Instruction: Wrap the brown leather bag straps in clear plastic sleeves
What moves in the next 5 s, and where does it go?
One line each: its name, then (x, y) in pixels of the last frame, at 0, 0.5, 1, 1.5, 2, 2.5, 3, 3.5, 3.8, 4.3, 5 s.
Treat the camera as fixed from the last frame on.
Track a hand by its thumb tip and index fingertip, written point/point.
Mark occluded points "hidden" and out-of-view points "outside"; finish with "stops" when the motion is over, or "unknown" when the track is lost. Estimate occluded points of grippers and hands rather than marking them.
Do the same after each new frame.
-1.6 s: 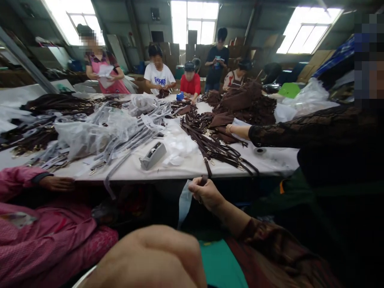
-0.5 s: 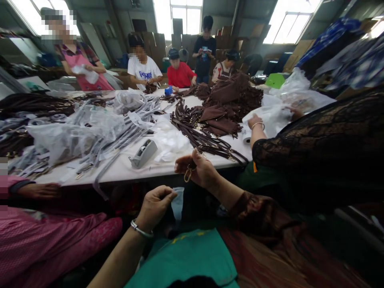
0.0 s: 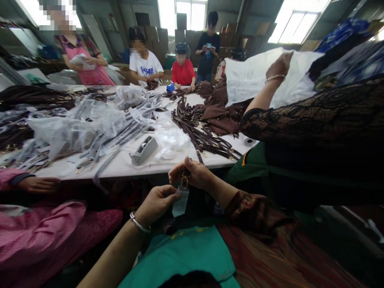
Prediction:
brown leather strap: (185, 174) (184, 177) (189, 171) (184, 177) (178, 178) (173, 160) (176, 167) (184, 195) (174, 198) (171, 195) (172, 194)
clear plastic sleeve: (180, 202) (181, 202) (179, 201) (176, 204) (161, 214) (160, 199) (155, 198) (161, 205) (163, 202) (162, 196) (161, 192)
left hand: (182, 195)/(179, 200) (182, 192)/(186, 189) (181, 186)/(185, 184) (181, 185)/(184, 183) (162, 205)/(165, 202) (161, 184)/(163, 182) (156, 181)/(159, 178) (158, 206)/(162, 203) (161, 203)/(161, 203) (163, 195)/(161, 192) (161, 188)/(160, 190)
right hand: (186, 157)/(171, 176) (188, 158)/(167, 175) (184, 170)/(169, 173) (179, 177)/(167, 172) (199, 153)/(185, 158) (173, 131)/(170, 133) (166, 168)/(158, 165) (176, 205)/(173, 199) (179, 210)/(173, 205) (176, 209)/(169, 204) (177, 207)/(169, 201)

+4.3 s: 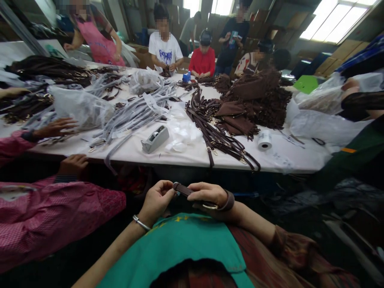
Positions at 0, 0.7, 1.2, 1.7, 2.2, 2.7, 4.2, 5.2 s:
brown leather strap: (187, 191) (188, 190) (194, 184) (209, 197) (200, 182) (201, 182) (191, 182) (190, 177)
clear plastic sleeve: (176, 190) (175, 186) (180, 188) (180, 174) (181, 182) (184, 181) (171, 199) (173, 176)
left hand: (178, 189)/(174, 186) (176, 182)/(174, 183) (183, 183)/(181, 186) (180, 180)/(179, 182) (179, 180)/(179, 183) (181, 178)/(181, 183) (174, 183)/(170, 186) (180, 181)/(179, 185)
right hand: (195, 208)/(187, 201) (193, 204)/(185, 197) (194, 191)/(190, 184) (191, 200)/(192, 199) (192, 181)/(191, 180) (185, 192)/(186, 178) (182, 187)/(184, 193) (181, 179)/(178, 183)

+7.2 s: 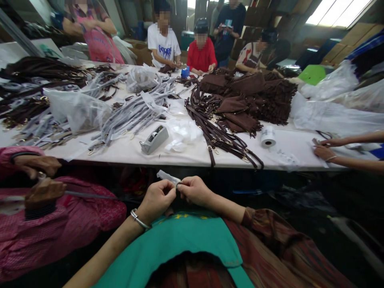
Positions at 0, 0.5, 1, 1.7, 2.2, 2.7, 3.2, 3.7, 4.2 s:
brown leather strap: (179, 186) (178, 190) (176, 191) (177, 179) (178, 188) (181, 189) (175, 192) (178, 186) (171, 174)
clear plastic sleeve: (169, 178) (178, 190) (176, 188) (163, 199) (180, 202) (162, 195) (160, 215) (151, 208) (156, 203)
left hand: (176, 190)/(174, 195) (179, 189)/(176, 193) (176, 186)/(173, 192) (172, 181)/(169, 187) (174, 187)/(171, 194) (167, 189)/(166, 190) (144, 189)/(141, 195) (138, 193)/(134, 199) (166, 176)/(161, 182)
right hand: (178, 188)/(181, 194) (182, 188)/(180, 190) (181, 195)/(175, 189) (184, 172)/(177, 164) (179, 179)/(173, 172) (194, 186)/(191, 180) (203, 201)/(201, 197) (221, 195)/(214, 185) (176, 180)/(173, 173)

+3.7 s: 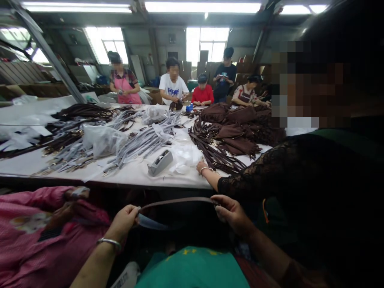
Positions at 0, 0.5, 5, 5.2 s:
brown leather strap: (178, 200) (171, 184) hidden hidden
clear plastic sleeve: (153, 223) (158, 208) hidden hidden
left hand: (143, 207)/(139, 213) (167, 186)/(163, 192) unknown
right hand: (215, 207)/(210, 199) (174, 188)/(173, 183) unknown

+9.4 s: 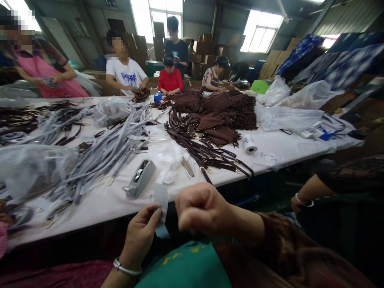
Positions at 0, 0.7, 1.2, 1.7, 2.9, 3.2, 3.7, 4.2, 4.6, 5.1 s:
clear plastic sleeve: (161, 210) (174, 224) (166, 216) (160, 210) (151, 258) (148, 267) (149, 260) (149, 257) (147, 262) (146, 265)
brown leather strap: (203, 171) (203, 171) (202, 163) (224, 133) (132, 234) (124, 240) (127, 232) (128, 222) (133, 216) (128, 220)
left hand: (163, 212)/(162, 208) (174, 216)/(174, 213) unknown
right hand: (178, 221)/(192, 230) (165, 211)/(174, 214) (202, 171)/(203, 171) (225, 135)/(221, 138) (135, 155)/(124, 149) (130, 156)/(121, 156) (133, 157)/(123, 152) (136, 155)/(130, 153) (139, 153)/(138, 152) (137, 159)/(135, 159)

